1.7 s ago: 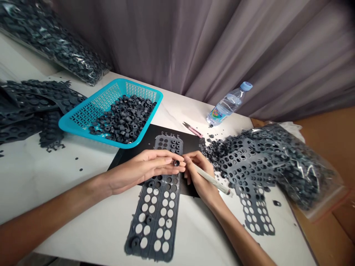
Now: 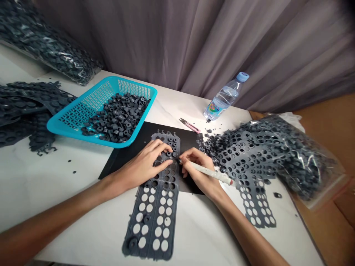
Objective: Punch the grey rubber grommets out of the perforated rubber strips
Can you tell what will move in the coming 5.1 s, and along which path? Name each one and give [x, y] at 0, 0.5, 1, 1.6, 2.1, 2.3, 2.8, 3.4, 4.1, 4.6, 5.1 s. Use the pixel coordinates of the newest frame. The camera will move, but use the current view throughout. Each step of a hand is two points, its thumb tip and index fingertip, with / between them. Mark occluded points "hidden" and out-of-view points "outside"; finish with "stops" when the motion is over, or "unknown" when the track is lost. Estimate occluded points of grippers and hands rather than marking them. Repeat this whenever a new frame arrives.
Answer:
white pen-shaped craft knife: [206, 171] [200, 174] [199, 175] [205, 175] [208, 172] [207, 171] [206, 171] [211, 166] [205, 159] [205, 159] [203, 164]
grey rubber grommet: hidden [172, 158] [172, 159] [168, 150] [170, 160] [170, 160] [170, 160] hidden hidden hidden hidden
left hand: [170, 161]/[172, 154] [167, 164]/[172, 156] [168, 162]/[172, 156] [167, 146]/[169, 148] [168, 153]/[178, 156] [170, 154]/[180, 157] [172, 156]/[180, 159] [161, 141]/[164, 138] [176, 149]/[178, 148] [175, 151]/[178, 148] [173, 133]/[175, 134]
right hand: [183, 160]/[182, 161] [176, 160]/[178, 162] [176, 160]/[177, 162] [180, 157]/[181, 162] [186, 152]/[186, 156] [184, 152]/[185, 157] [183, 154]/[184, 158] [190, 148]/[190, 152] [185, 153]/[185, 152] [184, 152]/[184, 152] [183, 154]/[184, 156]

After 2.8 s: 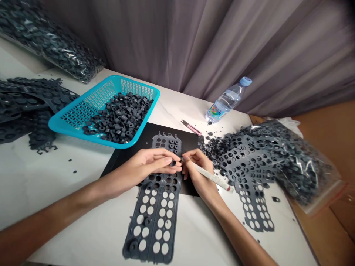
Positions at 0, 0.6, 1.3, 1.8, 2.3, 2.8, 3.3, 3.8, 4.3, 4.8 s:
white pen-shaped craft knife: [207, 174] [212, 169] [206, 162] [207, 162] [204, 167] [213, 162] [209, 162] [207, 162] [208, 163] [210, 156]
grey rubber grommet: hidden hidden hidden hidden [177, 136] [179, 148] [175, 138] [178, 141] [165, 128] hidden
left hand: [176, 159]/[182, 161] [164, 143]/[166, 140] [178, 151]/[180, 150] [177, 153]/[179, 150] [176, 136]/[177, 136] [178, 142]/[187, 146] [177, 137]/[185, 137] [178, 139]/[190, 139] [164, 128]/[173, 124] [171, 140]/[174, 139]
right hand: [185, 156]/[185, 160] [192, 151]/[191, 154] [186, 155]/[186, 155] [186, 154]/[185, 155] [184, 157]/[186, 158] [192, 146]/[191, 149] [190, 147]/[189, 151] [188, 146]/[187, 152] [189, 147]/[188, 151] [189, 146]/[189, 146]

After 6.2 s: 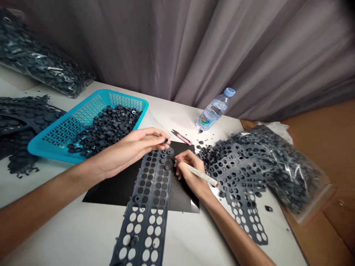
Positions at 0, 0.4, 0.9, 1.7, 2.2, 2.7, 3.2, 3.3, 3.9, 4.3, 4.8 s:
grey rubber grommet: [166, 140] [166, 148] [126, 115] hidden hidden hidden hidden hidden hidden hidden hidden
left hand: [166, 138]/[170, 139] [165, 145]/[173, 146] [123, 114]/[132, 116] [169, 154]/[172, 154] [169, 157]/[172, 156] [169, 140]/[171, 141] [170, 146]/[176, 147] [170, 146]/[176, 148] [138, 126]/[141, 125] [163, 157]/[167, 157] [165, 158]/[168, 159]
right hand: [179, 159]/[178, 160] [179, 156]/[178, 159] [178, 158]/[177, 160] [176, 154]/[177, 157] [177, 159]/[177, 160] [176, 160]/[177, 161] [181, 155]/[181, 158] [181, 155]/[180, 159] [178, 160]/[177, 162] [173, 162]/[172, 163] [172, 162]/[172, 164]

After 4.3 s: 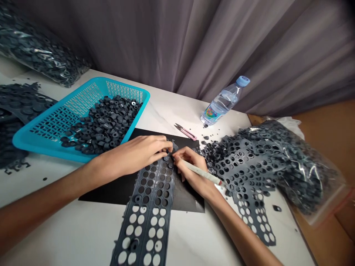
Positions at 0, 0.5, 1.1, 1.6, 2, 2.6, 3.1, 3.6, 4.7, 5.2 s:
grey rubber grommet: hidden hidden hidden hidden [177, 149] [172, 163] hidden hidden hidden hidden
left hand: [166, 153]/[171, 152] [168, 154]/[171, 155] [170, 144]/[172, 145] [168, 156]/[172, 156] [177, 146]/[177, 147] [172, 160]/[181, 162] [128, 113]/[133, 110] [168, 146]/[174, 143] [170, 146]/[173, 149] [168, 144]/[172, 146]
right hand: [176, 158]/[176, 160] [176, 158]/[175, 160] [175, 158]/[175, 159] [174, 158]/[176, 161] [177, 156]/[177, 159] [179, 153]/[179, 158] [178, 152]/[178, 156] [177, 152]/[176, 153] [175, 151]/[175, 156] [180, 148]/[179, 152]

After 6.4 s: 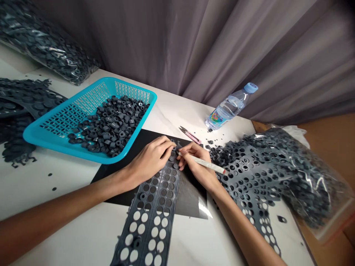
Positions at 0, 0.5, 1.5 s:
white pen-shaped craft knife: [204, 163] [199, 169] [180, 181]
left hand: [172, 147]/[178, 147] [173, 137]/[175, 138] [162, 155]/[168, 157]
right hand: [182, 149]/[182, 153] [179, 154]/[182, 158] [173, 165]/[174, 161]

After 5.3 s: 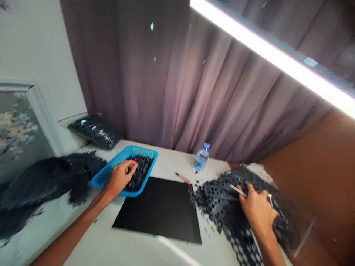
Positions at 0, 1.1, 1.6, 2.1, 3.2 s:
white pen-shaped craft knife: [242, 193] [211, 196] [203, 201] [193, 206] hidden
grey perforated rubber strip: [236, 222] [223, 231] [219, 241] stops
grey rubber strip filled with grommets: hidden hidden hidden [96, 200] [155, 230]
right hand: [241, 188]/[248, 185] [211, 191]/[214, 186] [202, 194]/[205, 189] [188, 198]/[187, 193] [179, 197]/[180, 205]

